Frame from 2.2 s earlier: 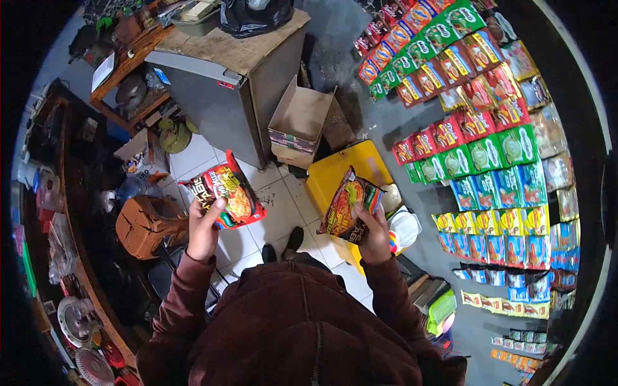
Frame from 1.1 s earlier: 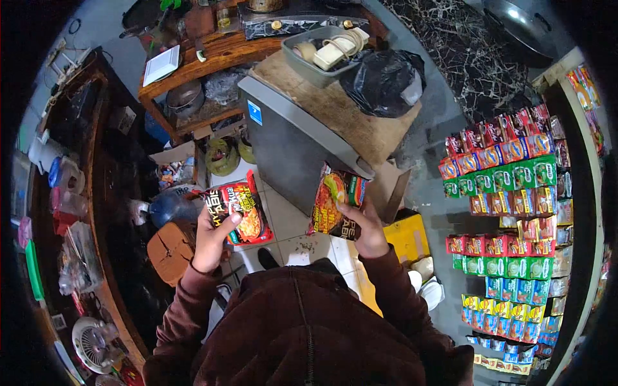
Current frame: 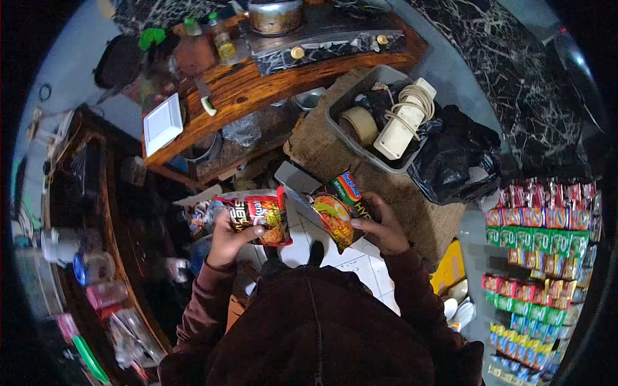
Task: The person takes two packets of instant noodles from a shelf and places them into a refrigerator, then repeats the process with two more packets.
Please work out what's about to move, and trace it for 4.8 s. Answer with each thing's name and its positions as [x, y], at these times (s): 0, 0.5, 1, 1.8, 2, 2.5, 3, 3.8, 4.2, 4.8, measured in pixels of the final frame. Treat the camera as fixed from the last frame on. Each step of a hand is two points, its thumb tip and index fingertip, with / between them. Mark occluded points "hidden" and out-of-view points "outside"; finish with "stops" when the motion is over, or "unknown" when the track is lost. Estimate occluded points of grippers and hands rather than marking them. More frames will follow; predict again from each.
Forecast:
red instant noodle packet: [256, 216] [255, 169] [295, 218] [275, 195] [273, 185] [270, 177] [268, 178] [244, 199] [258, 219] [271, 247]
black Indomie Hype noodle packet: [338, 208] [331, 196] [360, 265] [322, 275] [309, 280] [300, 281] [298, 275] [294, 266] [290, 294] [316, 330]
gray refrigerator door: [307, 191] [307, 191] [307, 191] [307, 191] [307, 191] [307, 191] [364, 229] [356, 242] [359, 280] [361, 304]
left hand: [262, 227]/[255, 208] [256, 194]/[268, 165] [288, 222]/[314, 194] [275, 194]/[307, 181] [276, 184]/[307, 177] [272, 168]/[304, 165] [272, 172]/[298, 173] [247, 192]/[281, 200] [261, 207]/[285, 210] [271, 232]/[291, 233]
right hand: [353, 221]/[355, 197] [336, 212]/[348, 195] [360, 280]/[376, 269] [321, 291]/[335, 290] [308, 295]/[321, 295] [301, 301]/[316, 298] unknown

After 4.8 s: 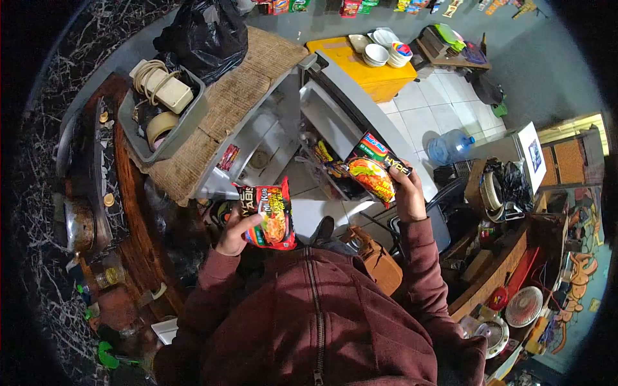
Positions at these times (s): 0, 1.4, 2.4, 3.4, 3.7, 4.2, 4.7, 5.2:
red instant noodle packet: [267, 213] [254, 117] [252, 120] [252, 120] hidden hidden hidden hidden
black Indomie Hype noodle packet: [375, 168] [324, 151] [325, 154] [272, 133] [260, 128] [262, 131] hidden hidden
gray refrigerator door: [355, 130] [384, 122] [384, 122] [384, 122] [384, 122] [384, 122] [384, 109] [387, 119]
left hand: [256, 217]/[260, 196] [267, 136]/[261, 125] [277, 140]/[266, 127] [274, 142]/[266, 131] [259, 135]/[250, 122] [291, 155]/[275, 137] [343, 145]/[338, 121] [367, 142]/[366, 111]
right hand: [394, 169]/[392, 160] [327, 158]/[327, 153] [328, 159]/[329, 153] [330, 158]/[328, 152] [329, 159]/[326, 156] [337, 165]/[332, 160] [395, 123]/[391, 111] [416, 134]/[412, 126]

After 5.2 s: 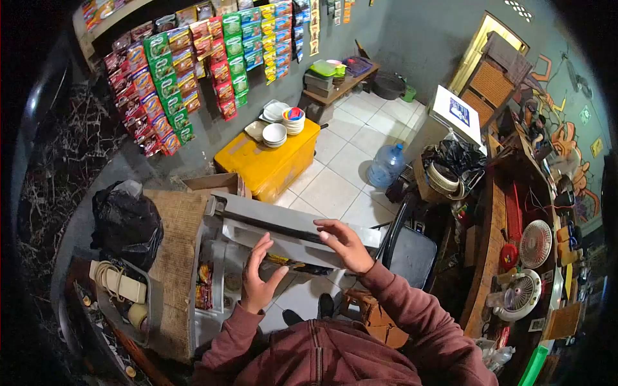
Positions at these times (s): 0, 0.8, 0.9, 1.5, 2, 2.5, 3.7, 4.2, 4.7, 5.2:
gray refrigerator door: [295, 229] [297, 253] [295, 254] [267, 268] [241, 271] [219, 273] [228, 213] hidden hidden hidden
left hand: [285, 268]/[271, 242] [322, 255]/[313, 235] [322, 256]/[313, 239] [298, 279]/[287, 262] [279, 296]/[270, 278] [262, 301]/[255, 280] [302, 182]/[294, 167] [299, 109]/[294, 97] [340, 80]/[335, 71] [344, 49]/[340, 39]
right hand: [321, 236]/[317, 225] [358, 225]/[343, 225] [358, 225]/[343, 225] [343, 230]/[332, 231] [322, 232]/[310, 232] [308, 233]/[298, 232] [337, 141]/[328, 143] [347, 100]/[339, 100] [381, 74]/[372, 73] [379, 51]/[371, 50]

